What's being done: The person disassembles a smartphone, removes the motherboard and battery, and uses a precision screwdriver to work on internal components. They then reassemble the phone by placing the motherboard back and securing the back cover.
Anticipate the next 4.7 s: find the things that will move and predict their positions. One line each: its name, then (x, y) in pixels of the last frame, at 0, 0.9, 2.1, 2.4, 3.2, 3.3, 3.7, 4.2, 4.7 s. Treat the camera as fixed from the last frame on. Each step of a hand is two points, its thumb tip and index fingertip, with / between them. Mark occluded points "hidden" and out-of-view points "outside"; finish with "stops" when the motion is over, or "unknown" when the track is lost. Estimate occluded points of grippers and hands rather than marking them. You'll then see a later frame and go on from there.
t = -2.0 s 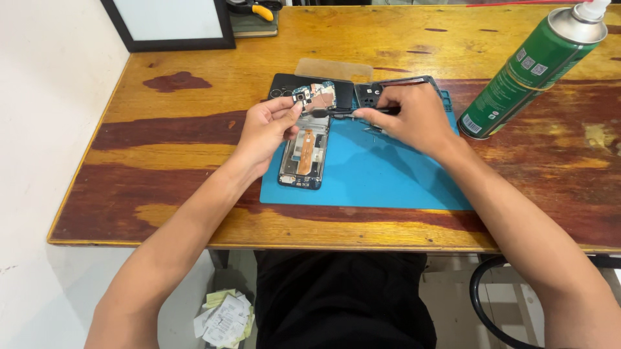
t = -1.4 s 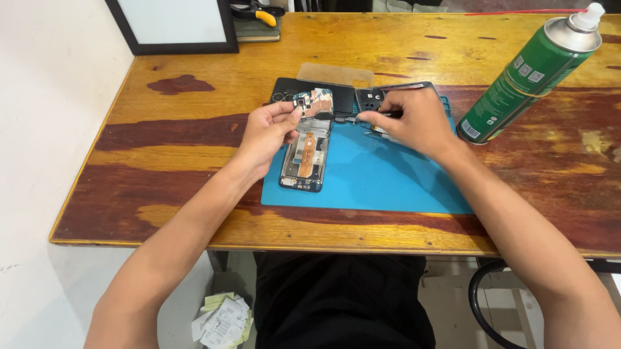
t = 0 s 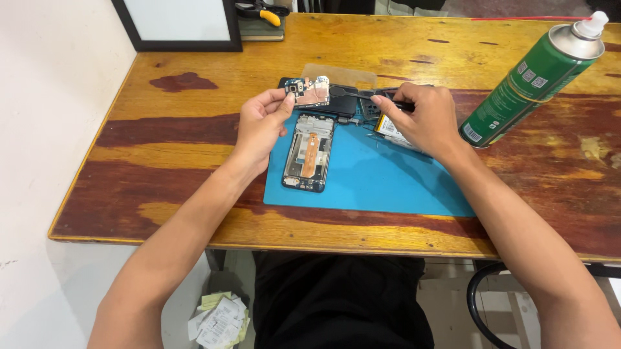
phone motherboard with copper foil: (308, 92) (301, 102) (316, 97) (313, 103) (310, 103) (309, 100) (291, 92) (303, 98) (308, 105)
black cleaning brush: (372, 98) (361, 116) (354, 116) (354, 114) (361, 110) (360, 114) (361, 114) (354, 116) (355, 113)
left hand: (293, 97)/(298, 97) (287, 93)/(294, 88) (303, 102)/(335, 104) (299, 99)/(326, 116) (300, 99)/(322, 117) (298, 102)/(323, 114) (283, 90)/(302, 104) (295, 95)/(314, 111) (299, 100)/(315, 117)
right hand: (377, 101)/(396, 107) (365, 119)/(381, 116) (358, 121)/(377, 121) (360, 118)/(376, 124) (367, 114)/(384, 120) (367, 117)/(386, 117) (365, 118)/(384, 116) (358, 120)/(376, 122) (360, 116)/(378, 121)

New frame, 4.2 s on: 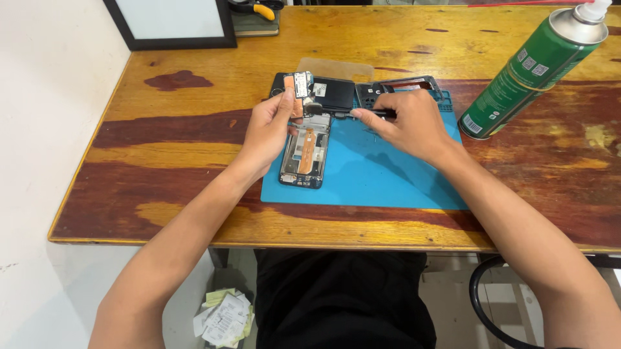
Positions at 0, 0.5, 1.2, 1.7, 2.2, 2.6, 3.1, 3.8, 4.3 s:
black cleaning brush: (352, 111) (354, 108) (350, 116) (353, 109) (362, 97) (363, 100) (365, 94) (357, 105) (356, 104)
left hand: (291, 91)/(311, 107) (295, 96)/(313, 113) (296, 96)/(314, 115) (296, 95)/(313, 117) (295, 94)/(313, 110) (292, 93)/(311, 109) (302, 98)/(310, 112) stops
right hand: (357, 115)/(374, 116) (358, 111)/(377, 116) (354, 123)/(372, 125) (356, 112)/(375, 118) (367, 99)/(387, 110) (368, 103)/(392, 111) (371, 94)/(388, 111) (363, 103)/(386, 122) (361, 108)/(380, 121)

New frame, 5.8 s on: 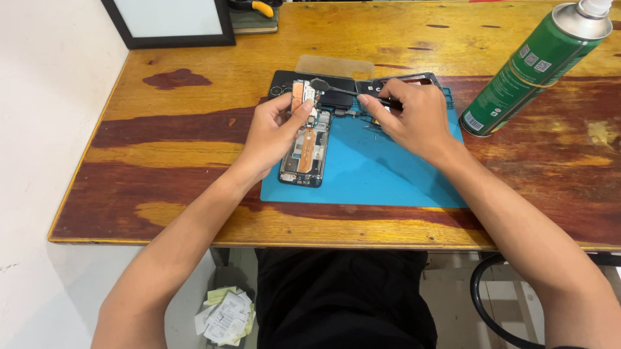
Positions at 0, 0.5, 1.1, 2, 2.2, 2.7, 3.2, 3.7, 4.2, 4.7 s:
phone motherboard with copper foil: (305, 102) (311, 107) (317, 115) (337, 154) (342, 166) (348, 173) stops
black cleaning brush: (357, 94) (349, 112) (349, 115) (367, 96) (372, 103) (372, 108) (364, 107) stops
silver precision screwdriver: (395, 134) (395, 134) (395, 134) (395, 134) (395, 134) (395, 134) (397, 133) (390, 142) (390, 159) (387, 158)
left hand: (311, 104)/(318, 109) (320, 118)/(324, 110) (324, 124)/(329, 119) (344, 161)/(337, 166) (344, 171)/(351, 152) (354, 177)/(356, 158) (354, 193)/(355, 166) (351, 196)/(352, 163) (345, 197)/(346, 168) (346, 197)/(346, 168)
right hand: (363, 99)/(383, 104) (352, 118)/(367, 121) (352, 122)/(365, 121) (373, 97)/(387, 107) (373, 105)/(389, 110) (377, 115)/(394, 110) (391, 139)/(399, 127) (388, 144)/(390, 139) (384, 165)/(368, 167) (382, 164)/(363, 167)

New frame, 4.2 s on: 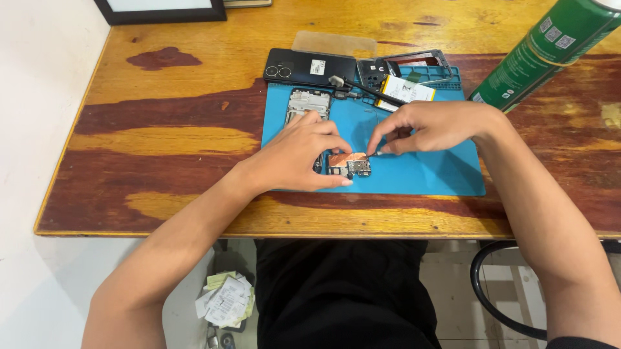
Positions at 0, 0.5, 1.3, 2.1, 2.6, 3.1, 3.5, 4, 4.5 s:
phone motherboard with copper foil: (349, 165) (348, 165) (347, 164) (347, 165) (347, 165) (351, 152) (352, 153) (349, 153) (344, 144)
silver precision screwdriver: (394, 148) (391, 148) (392, 148) (394, 147) (393, 144) (393, 130) (387, 128) (385, 127) (384, 122)
left hand: (345, 189)/(347, 158) (346, 189)/(346, 158) (345, 188)/(345, 157) (344, 188)/(344, 157) (343, 187)/(343, 157) (347, 172)/(346, 139) (347, 172)/(347, 139) (346, 172)/(345, 141) (352, 146)/(341, 146)
right hand: (387, 154)/(370, 156) (384, 153)/(364, 155) (386, 152)/(366, 155) (386, 150)/(364, 153) (384, 147)/(367, 149) (383, 147)/(370, 147) (376, 143)/(368, 145) (369, 144)/(368, 146) (364, 137)/(360, 139)

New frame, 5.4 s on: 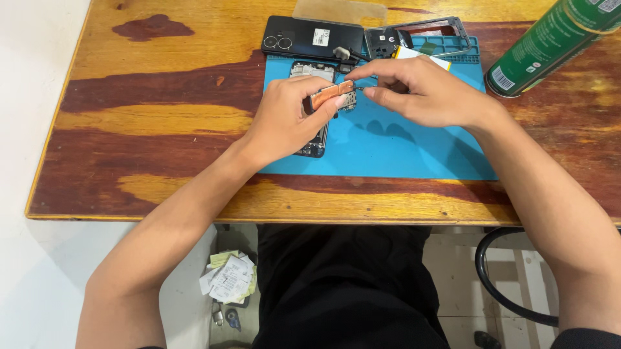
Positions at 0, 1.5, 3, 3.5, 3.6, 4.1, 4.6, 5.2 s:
phone motherboard with copper foil: (334, 97) (336, 99) (324, 75) (324, 72) (325, 72) (327, 75) (313, 85) (304, 73)
black cleaning brush: (361, 58) (361, 58) (361, 58) (361, 58) (361, 58) (361, 58) (361, 58) (386, 64)
silver precision screwdriver: (394, 91) (393, 96) (397, 72) (392, 98) (393, 98) (392, 102) (391, 105) (402, 118)
left hand: (342, 100)/(335, 102) (346, 108)/(337, 103) (329, 73)/(335, 69) (312, 63)/(327, 63) (313, 63)/(328, 63) (324, 76)/(331, 72) (327, 88)/(313, 78) (321, 77)/(314, 60)
right hand: (369, 92)/(351, 78) (362, 98)/(349, 67) (375, 74)/(371, 46) (377, 107)/(377, 95) (376, 108)/(378, 94) (368, 106)/(375, 91) (367, 114)/(374, 94) (397, 69)/(402, 63)

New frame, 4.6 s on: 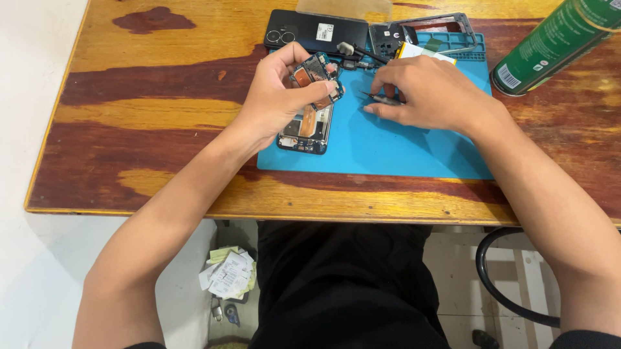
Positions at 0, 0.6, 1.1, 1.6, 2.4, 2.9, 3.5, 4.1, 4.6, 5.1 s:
phone motherboard with copper foil: (316, 81) (307, 70) (305, 72) (303, 74) (302, 73) (304, 73) (302, 71) (304, 68) (304, 70) (304, 87)
black cleaning brush: (375, 56) (391, 60) (370, 66) (355, 90) (351, 96) (356, 69) (354, 86) (373, 65) (378, 59) (384, 61)
silver precision screwdriver: (395, 103) (406, 116) stops
left hand: (331, 85)/(317, 74) (325, 73)/(318, 56) (317, 76)/(313, 53) (314, 76)/(309, 54) (316, 76)/(312, 54) (317, 76)/(313, 53) (316, 75)/(310, 52) (317, 72)/(310, 51) (318, 74)/(312, 50) (325, 87)/(328, 73)
right hand: (371, 112)/(378, 92) (402, 67)/(407, 60) (390, 68)/(386, 58) (378, 79)/(370, 68) (371, 91)/(374, 78) (385, 60)/(386, 56) (375, 77)/(381, 69) (386, 63)/(401, 58) (388, 54)/(407, 52) (394, 59)/(410, 54)

